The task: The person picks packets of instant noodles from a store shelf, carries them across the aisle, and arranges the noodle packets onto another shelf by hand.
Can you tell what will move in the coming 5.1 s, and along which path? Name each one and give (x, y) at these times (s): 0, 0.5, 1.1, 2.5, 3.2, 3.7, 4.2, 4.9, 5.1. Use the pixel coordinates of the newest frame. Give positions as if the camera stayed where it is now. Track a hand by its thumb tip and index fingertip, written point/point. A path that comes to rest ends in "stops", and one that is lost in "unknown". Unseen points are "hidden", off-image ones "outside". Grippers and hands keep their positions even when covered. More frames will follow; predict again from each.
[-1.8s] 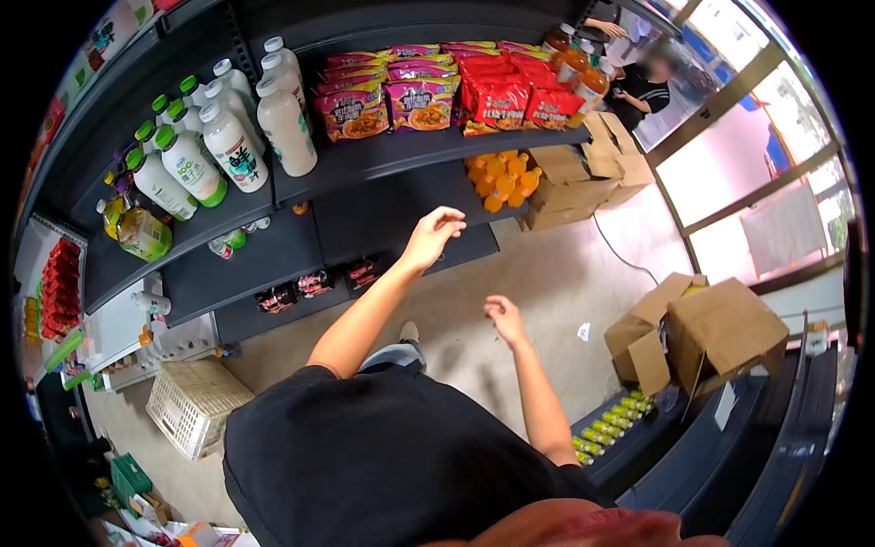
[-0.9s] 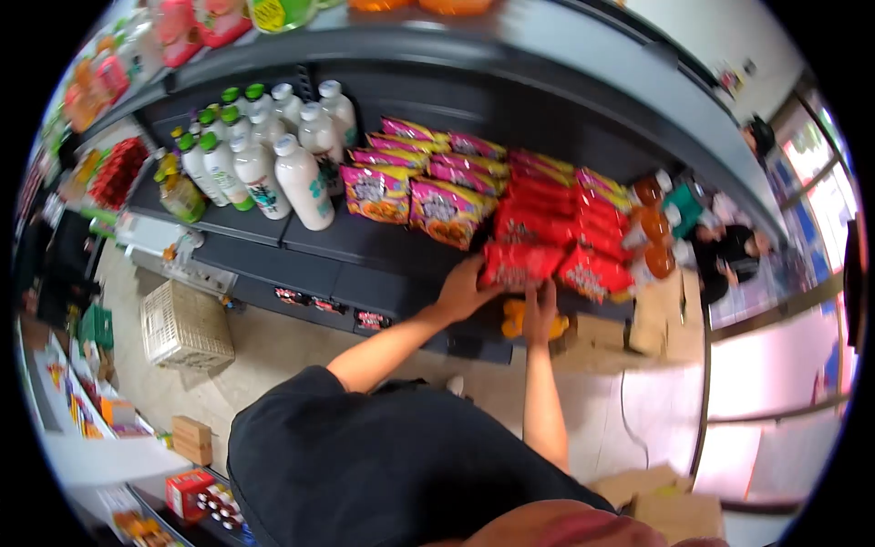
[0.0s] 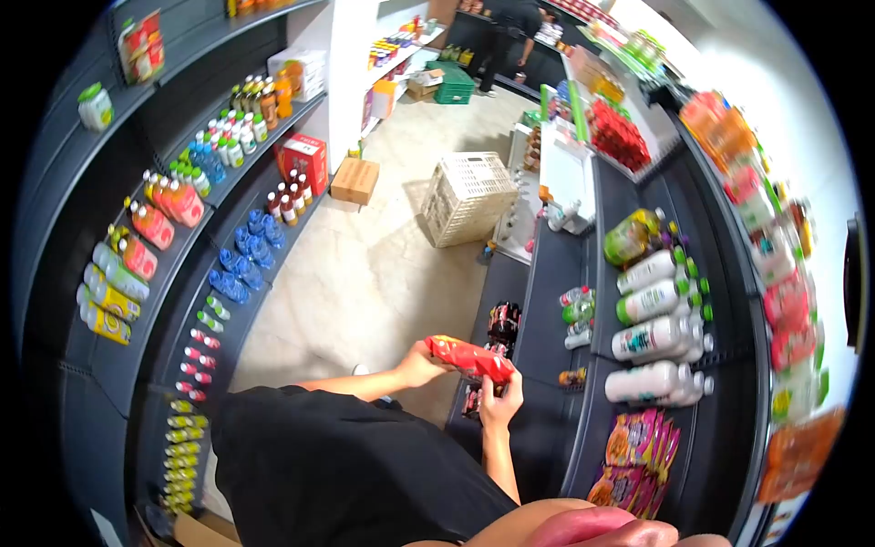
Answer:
red instant noodle packet: (469, 358) (383, 263) (351, 187) (220, 1) (203, 17) (215, 5) (211, 12) stops
left hand: (457, 365)/(462, 349) (380, 285)/(378, 281) (342, 203)/(329, 189) outside (221, 11)/(201, 13) (199, 22)/(189, 24) (266, 88)/(265, 85) (376, 237)/(376, 239) (385, 263)/(387, 266)
right hand: (485, 376)/(505, 361) (400, 279)/(410, 260) (369, 193)/(371, 183) outside (210, 12)/(214, 0) outside (314, 154)/(307, 166) (285, 193)/(290, 193) (278, 225)/(278, 229)

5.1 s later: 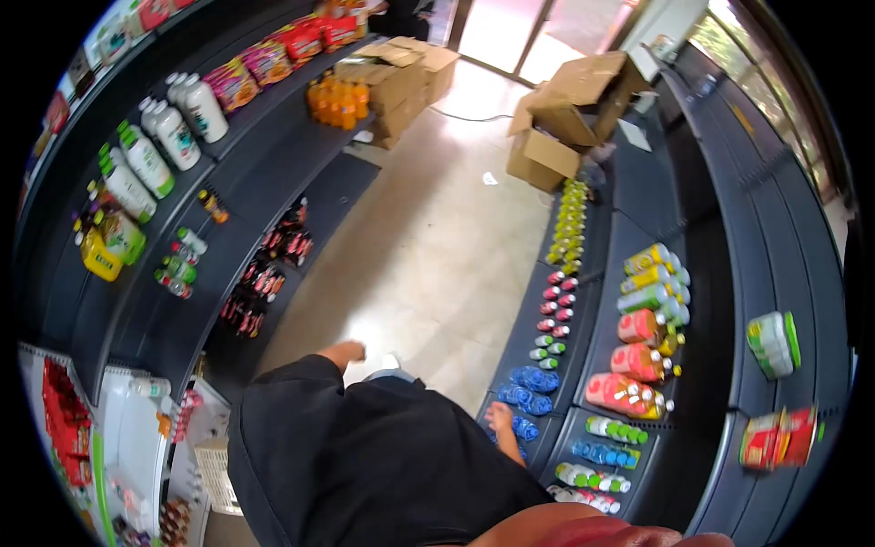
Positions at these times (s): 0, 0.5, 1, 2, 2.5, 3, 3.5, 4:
red instant noodle packet: (339, 30) (339, 30) (339, 30) (339, 30) (339, 30) (345, 33) (345, 49) (322, 126)
left hand: (361, 358)/(359, 358) (383, 335)/(381, 340) (340, 283)/(338, 289) (359, 58)/(360, 56) (338, 40)/(322, 35) (339, 43)/(330, 36) (348, 61)/(338, 51) (349, 120)/(330, 117)
right hand: (491, 402)/(490, 401) (472, 347)/(471, 349) (470, 277)/(471, 280) (446, 167)/(448, 172) (378, 50)/(375, 47) (360, 39)/(358, 35) (346, 54)/(341, 53) (316, 134)/(308, 141)

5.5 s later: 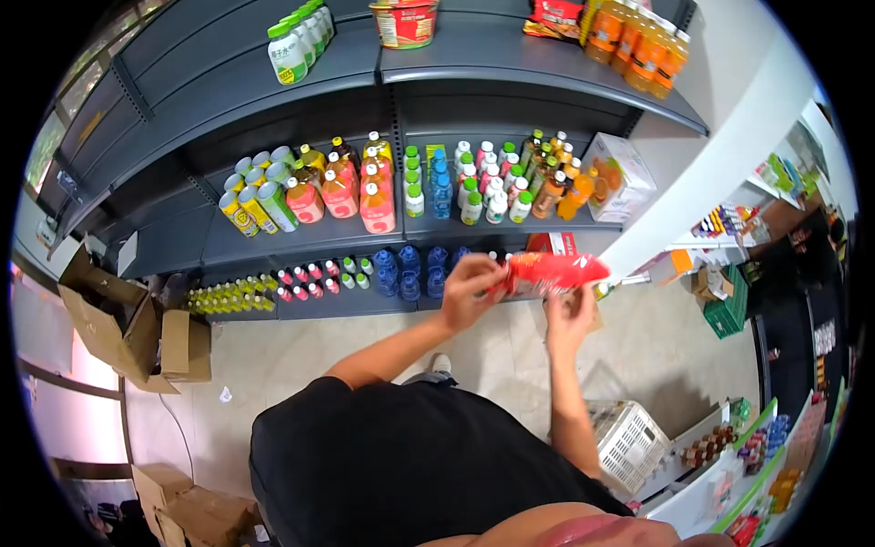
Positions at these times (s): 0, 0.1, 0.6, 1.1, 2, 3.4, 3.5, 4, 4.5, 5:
red instant noodle packet: (550, 272) (563, 204) outside (511, 2) hidden hidden hidden hidden hidden (503, 5)
left hand: (502, 285)/(505, 269) (507, 223)/(506, 208) (526, 13)/outside (511, 26)/(498, 18) (446, 513)/(450, 514) outside outside outside outside outside
right hand: (551, 293)/(576, 279) (563, 228)/(590, 211) (551, 7)/(558, 1) (519, 20)/(524, 21) (415, 397)/(407, 402) (233, 542)/(234, 544) outside outside outside outside

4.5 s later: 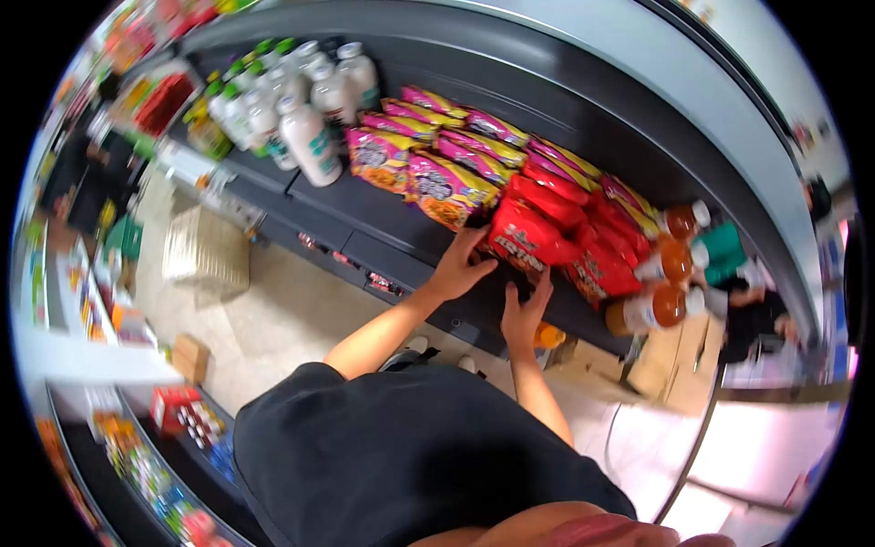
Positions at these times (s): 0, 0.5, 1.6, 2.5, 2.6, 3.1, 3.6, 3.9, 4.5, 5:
red instant noodle packet: (526, 239) (428, 322) (187, 442) (79, 434) (70, 446) hidden hidden hidden hidden hidden
left hand: (493, 264)/(488, 224) (401, 342)/(384, 325) (191, 453)/(181, 455) (87, 453)/(82, 454) (81, 463)/(76, 463) unknown
right hand: (513, 286)/(548, 266) (434, 324)/(453, 293) (202, 427)/(206, 428) (91, 428)/(85, 420) (78, 439)/(72, 434) unknown

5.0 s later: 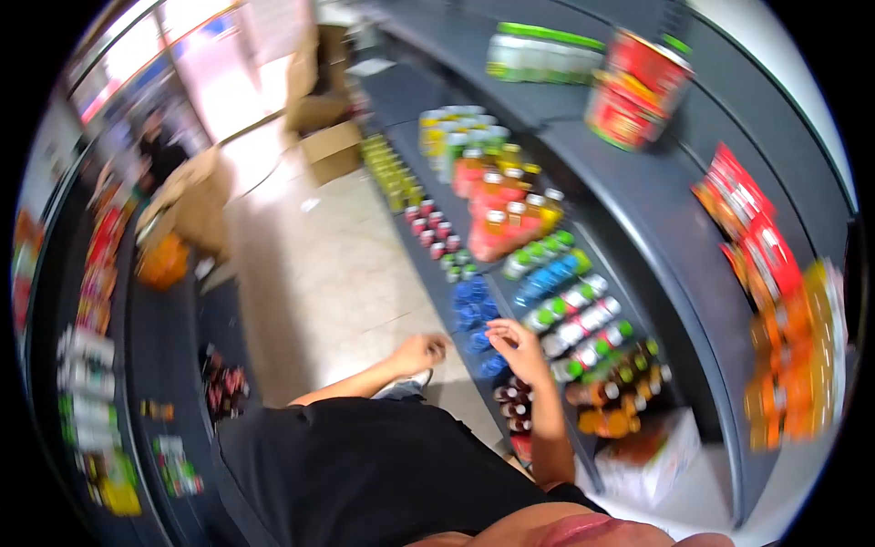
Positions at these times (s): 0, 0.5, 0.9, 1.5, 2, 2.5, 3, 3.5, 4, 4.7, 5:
red instant noodle packet: hidden (113, 225) (113, 225) (113, 225) (113, 225) (113, 225) (113, 225) (111, 226) (123, 228) (154, 316) (209, 325)
left hand: (440, 356)/(446, 348) (325, 364)/(329, 354) (257, 328)/(259, 326) (213, 289)/(215, 283) (164, 257)/(165, 255) (123, 234)/(121, 232) (116, 235)/(109, 244) (117, 230)/(107, 240) (121, 228)/(116, 237) (157, 308)/(161, 323) (215, 316)/(223, 327)
right hand: (490, 341)/(488, 327) (317, 349)/(315, 344) (266, 326)/(265, 323) (215, 278)/(213, 278) (174, 261)/(173, 261) (163, 244)/(161, 243) (134, 223)/(130, 220) (125, 225)/(120, 223) (126, 223)/(124, 220) (149, 310)/(148, 319) (198, 321)/(202, 337)

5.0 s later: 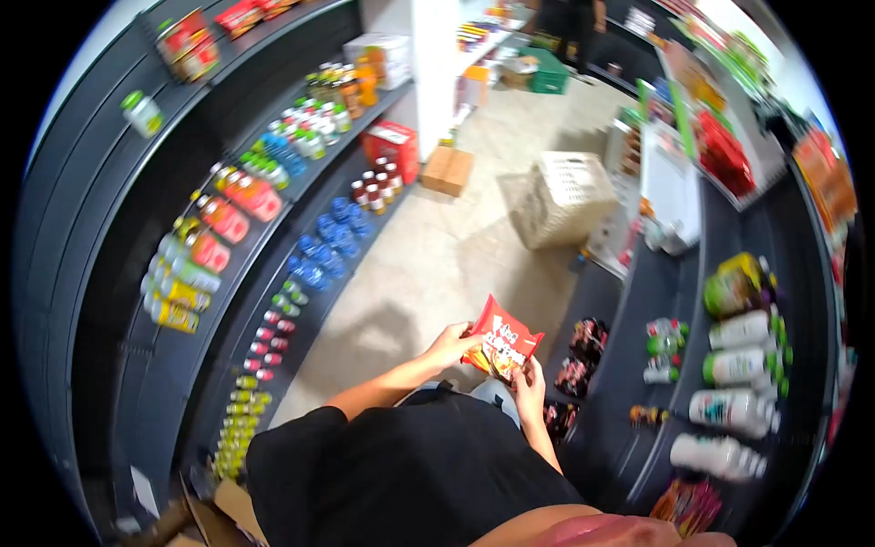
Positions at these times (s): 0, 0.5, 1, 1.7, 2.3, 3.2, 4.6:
red instant noodle packet: (500, 342) (460, 235) (497, 153) (388, 63) outside (261, 9) outside
left hand: (484, 337)/(486, 330) (435, 237)/(445, 240) (489, 162)/(486, 161) (393, 86)/(380, 83) (300, 1)/outside (268, 25)/(247, 26) (305, 64)/(300, 62)
right hand: (515, 369)/(523, 353) (484, 258)/(485, 245) (515, 175)/(514, 171) (405, 76)/(407, 64) outside (273, 21)/(266, 20) (327, 53)/(324, 52)

